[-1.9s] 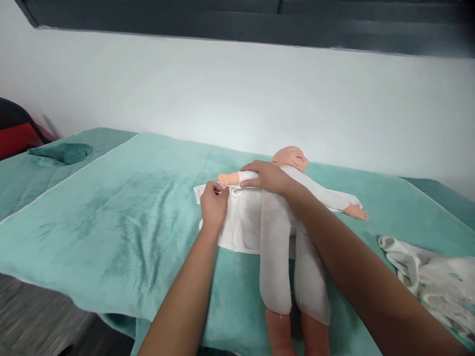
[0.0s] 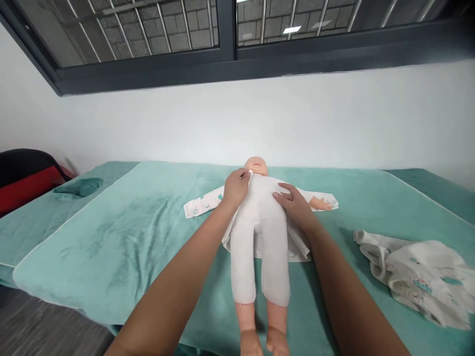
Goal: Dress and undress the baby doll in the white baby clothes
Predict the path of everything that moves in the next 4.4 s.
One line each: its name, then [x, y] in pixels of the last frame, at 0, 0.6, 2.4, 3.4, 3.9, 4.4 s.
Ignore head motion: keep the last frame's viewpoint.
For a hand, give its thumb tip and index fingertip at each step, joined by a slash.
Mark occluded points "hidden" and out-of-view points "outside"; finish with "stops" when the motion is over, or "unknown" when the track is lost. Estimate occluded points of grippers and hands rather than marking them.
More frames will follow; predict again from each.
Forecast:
baby doll: [260, 220] [255, 223] [239, 221] [249, 235] stops
white printed baby shirt: [236, 213] [279, 222] [286, 204] [253, 213] stops
left hand: [248, 176]/[253, 180] [270, 183]/[269, 171] [272, 186]/[275, 181] outside outside outside
right hand: [274, 194]/[278, 186] [277, 203]/[277, 197] [314, 178]/[306, 169] outside outside outside

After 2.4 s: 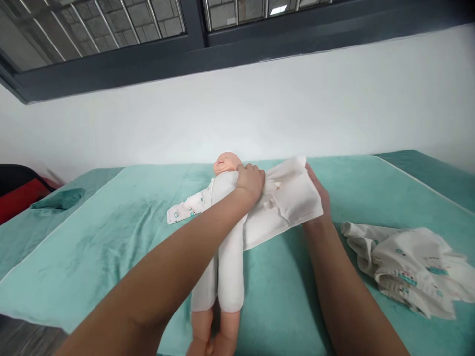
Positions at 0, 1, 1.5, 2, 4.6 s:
baby doll: [226, 222] [230, 237] stops
white printed baby shirt: [271, 203] [235, 215] stops
left hand: [257, 184]/[260, 178] outside outside outside unknown
right hand: [293, 175]/[287, 165] outside outside outside unknown

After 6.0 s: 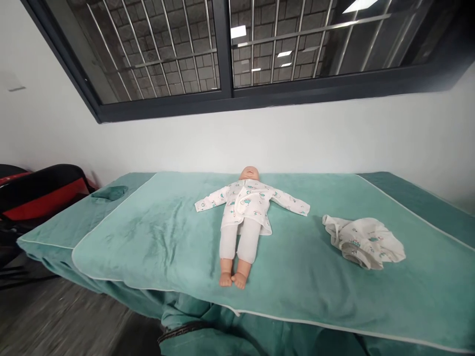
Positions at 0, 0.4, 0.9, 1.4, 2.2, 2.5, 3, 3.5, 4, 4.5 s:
white printed baby shirt: [247, 203] [247, 203] [247, 205] [252, 219] stops

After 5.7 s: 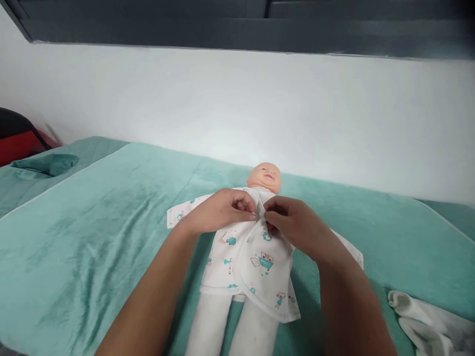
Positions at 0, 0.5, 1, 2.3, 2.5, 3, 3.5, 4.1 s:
left hand: [259, 218]/[254, 219] [257, 214]/[256, 212] [254, 214]/[245, 209] [229, 249]/[242, 247] [239, 247]/[243, 249] [248, 259]/[244, 249] [253, 224]/[248, 219] [248, 220]/[253, 221]
right hand: [268, 217]/[267, 223] [262, 210]/[259, 212] [253, 220]/[254, 212] [236, 246]/[254, 266] [249, 248]/[260, 263] [247, 247]/[256, 255] [258, 225]/[271, 240] [272, 215]/[276, 224]

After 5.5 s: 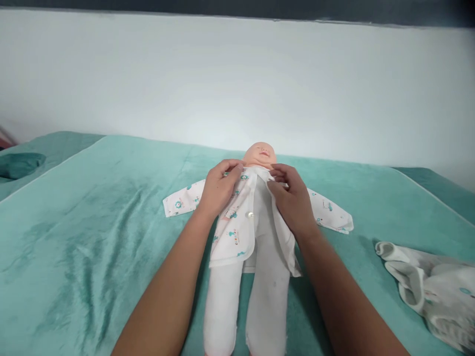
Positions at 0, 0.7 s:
left hand: [242, 167]/[246, 168] [249, 174]/[256, 168]
right hand: [270, 182]/[271, 170] [270, 171]/[268, 171]

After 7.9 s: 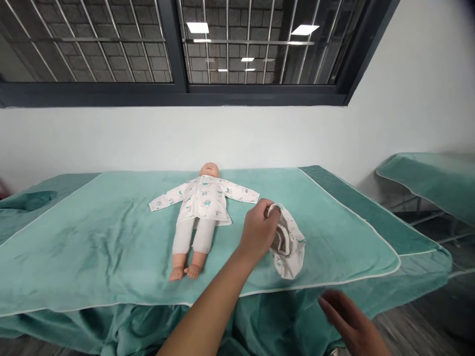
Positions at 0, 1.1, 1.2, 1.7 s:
white printed baby pants: [286, 242] [191, 262] [193, 287] [214, 303]
left hand: [275, 209]/[277, 216] [167, 222]/[185, 204] [168, 233]/[183, 207] [196, 224]/[195, 234]
right hand: [316, 299]/[313, 294] [222, 301]/[223, 333] [223, 307]/[227, 341] [203, 214]/[206, 221]

